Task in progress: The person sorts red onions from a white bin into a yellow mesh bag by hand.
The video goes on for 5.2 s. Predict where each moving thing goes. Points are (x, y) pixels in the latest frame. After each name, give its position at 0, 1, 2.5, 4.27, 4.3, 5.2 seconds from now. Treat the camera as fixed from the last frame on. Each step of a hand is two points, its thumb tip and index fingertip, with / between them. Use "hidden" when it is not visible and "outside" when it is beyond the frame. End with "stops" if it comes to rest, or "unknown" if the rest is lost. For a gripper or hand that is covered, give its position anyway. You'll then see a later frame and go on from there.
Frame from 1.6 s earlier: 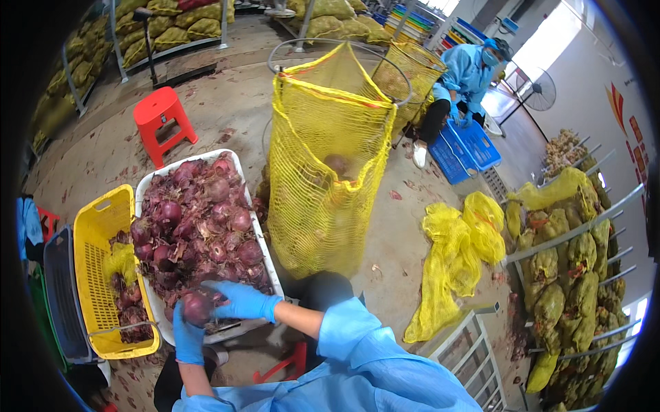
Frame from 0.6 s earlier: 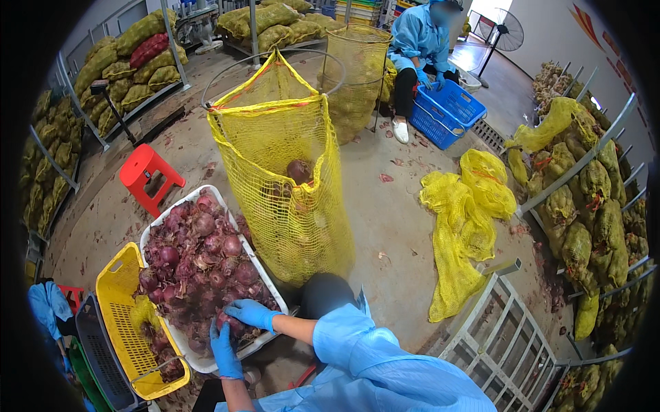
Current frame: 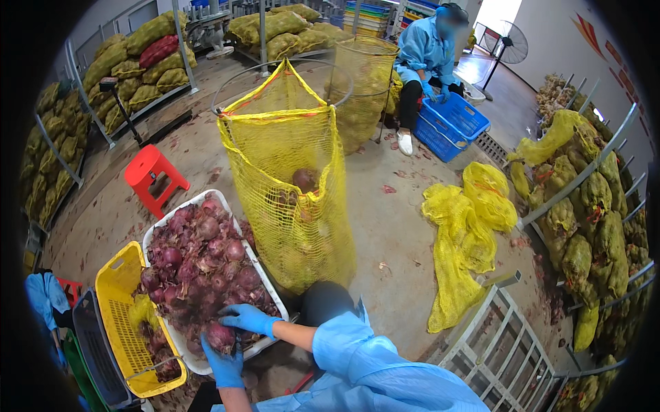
red onion: (221, 336) (222, 323) (243, 246) hidden hidden hidden
red onion: hidden hidden hidden (211, 327) (211, 326) (268, 91)
left hand: (202, 335)/(216, 327) (237, 330)/(207, 310) (212, 338)/(195, 325) (200, 331)/(204, 318) (204, 331)/(204, 317) (214, 321)/(213, 312)
right hand: (223, 324)/(219, 314) (226, 314)/(220, 312) (246, 251)/(238, 239) (216, 312)/(211, 302) (216, 315)/(209, 303) (275, 88)/(261, 93)

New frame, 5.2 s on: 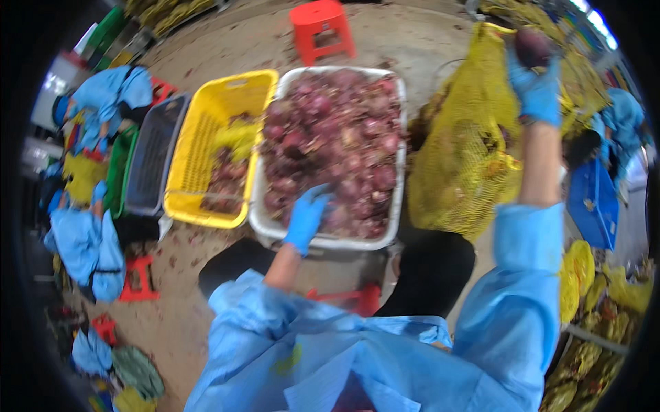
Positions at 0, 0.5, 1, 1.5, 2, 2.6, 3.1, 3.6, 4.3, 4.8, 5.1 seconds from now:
red onion with loose skin: hidden hidden (293, 159) (338, 160) (312, 162) (301, 175) (215, 161) hidden hidden hidden hidden
red onion: hidden hidden hidden hidden hidden hidden hidden hidden hidden (328, 147) (315, 150)
left hand: (322, 196)/(324, 187) (295, 159)/(298, 134) (282, 146)/(295, 142) (333, 157)/(334, 143) (316, 165)/(301, 145) (298, 156)/(294, 146) (234, 167)/(231, 158) (306, 167)/(314, 158) (275, 153)/(269, 142) (340, 153)/(320, 141) (300, 142)/(310, 140)
right hand: (542, 52)/(523, 43) (375, 146)/(359, 145) (346, 157)/(345, 151) (337, 167)/(337, 144) (355, 155)/(362, 142) (368, 141)/(371, 133) (365, 143)/(369, 134) (368, 146)/(373, 136) (365, 142)/(369, 131) (372, 144)/(377, 132) (367, 150)/(372, 137)

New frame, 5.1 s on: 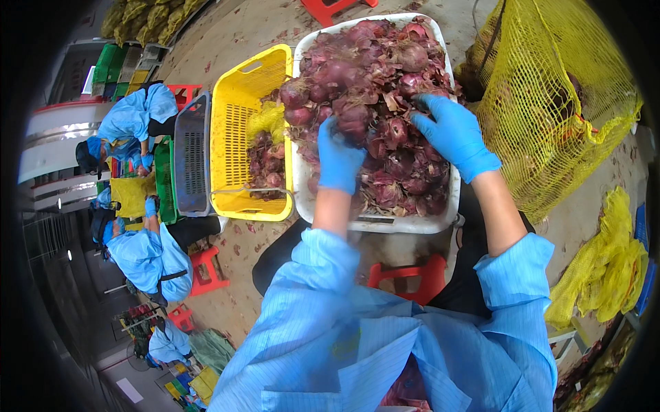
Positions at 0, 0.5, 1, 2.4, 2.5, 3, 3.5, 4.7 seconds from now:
red onion: (353, 123) (328, 148) (322, 153) (202, 190) stops
red onion: hidden hidden (406, 132) (386, 173) (388, 173) (385, 158) (319, 145) (194, 206)
left hand: (330, 118)/(343, 112) (292, 146)/(308, 137) (274, 157)/(290, 148) (299, 133)/(310, 120) (301, 131)/(312, 118) (305, 136)/(309, 127) (281, 144)/(290, 134) (312, 148)/(309, 137)
right hand: (414, 119)/(416, 99) (405, 136)/(385, 119) (401, 146)/(396, 116) (335, 153)/(345, 144) (337, 157)/(343, 153) (348, 129)/(340, 134) (284, 168)/(280, 128) (343, 93)/(334, 53)

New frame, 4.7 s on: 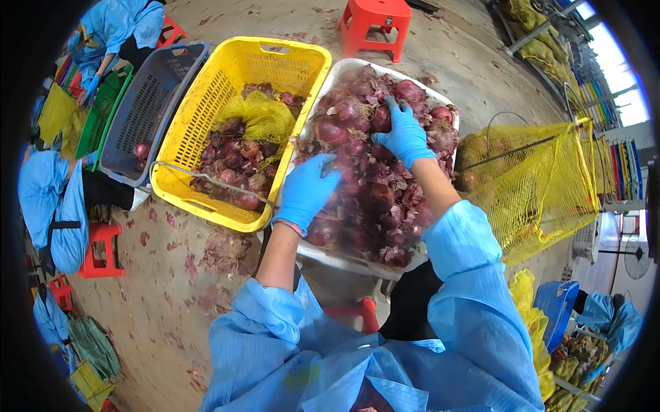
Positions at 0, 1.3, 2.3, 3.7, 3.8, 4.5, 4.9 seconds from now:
red onion: (385, 118) (591, 156) hidden hidden hidden hidden hidden
red onion: hidden (390, 148) (366, 132) (332, 160) (342, 156) (368, 166) (598, 163)
left hand: (337, 173)/(331, 159) (363, 174)/(363, 151) (354, 160)/(339, 127) (319, 143)/(335, 138) (323, 148)/(333, 131) (347, 163)/(356, 143) (345, 158)/(350, 150)
right hand: (378, 135)/(392, 97) (604, 163)/(591, 149) (377, 119)/(358, 111) (335, 178)/(324, 133) (359, 165)/(365, 126) (397, 154)/(386, 144) (607, 169)/(597, 156)

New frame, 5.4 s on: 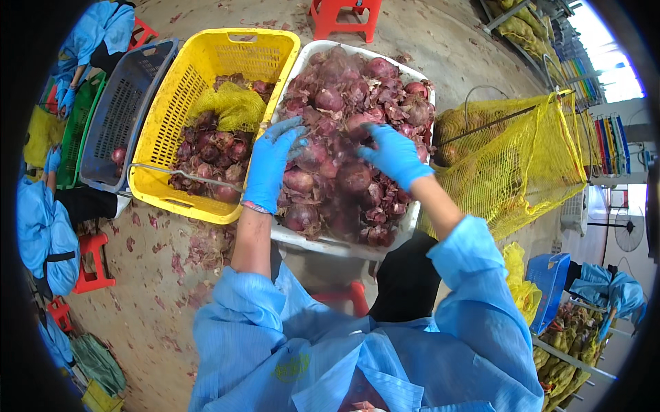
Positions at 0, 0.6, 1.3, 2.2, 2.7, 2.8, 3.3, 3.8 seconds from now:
red onion: (360, 126) (344, 161) hidden (389, 172) (390, 177) (384, 177) (518, 156) hidden
left hand: (297, 129)/(302, 119) (364, 179)/(371, 144) (387, 197)/(389, 165) (397, 188)/(390, 159) (405, 205)/(406, 157) (405, 205)/(406, 157) (384, 185)/(385, 156) (300, 125)/(297, 112)
right hand: (366, 153)/(373, 138) (372, 162)/(353, 164) (399, 191)/(389, 188) (404, 200)/(421, 162) (414, 191)/(411, 167) (411, 190)/(410, 166) (543, 171)/(535, 155) (398, 146)/(392, 134)

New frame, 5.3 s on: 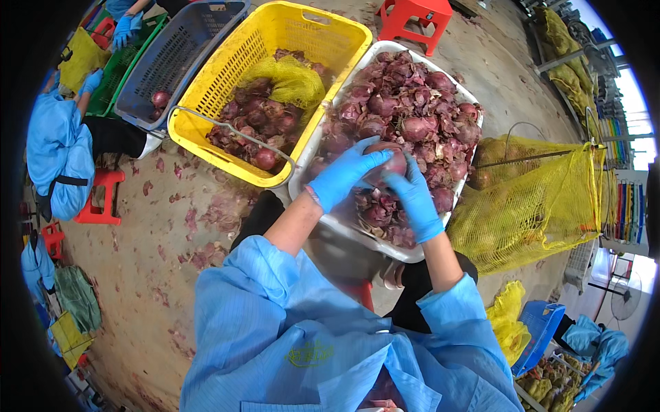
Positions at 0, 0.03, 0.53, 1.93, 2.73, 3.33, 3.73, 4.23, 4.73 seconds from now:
red onion: hidden hidden hidden (374, 162) (347, 144) (372, 145) (439, 170) hidden hidden
red onion: (416, 129) (416, 129) (416, 129) (413, 129) (383, 108) (395, 189) (435, 210) (551, 212) hidden
left hand: (386, 152)/(388, 141) (385, 151)/(387, 141) (378, 141)/(390, 136) (376, 186)/(377, 166) (330, 123)/(348, 120) (368, 137)/(368, 122) (402, 154)/(407, 135) (397, 160)/(402, 155) (387, 162)/(390, 156)
right hand: (387, 172)/(395, 148) (385, 174)/(397, 145) (392, 167)/(402, 143) (426, 144)/(425, 114) (368, 142)/(370, 113) (409, 164)/(388, 160) (464, 181)/(441, 166) (565, 216)/(555, 210) (540, 234)/(536, 236)

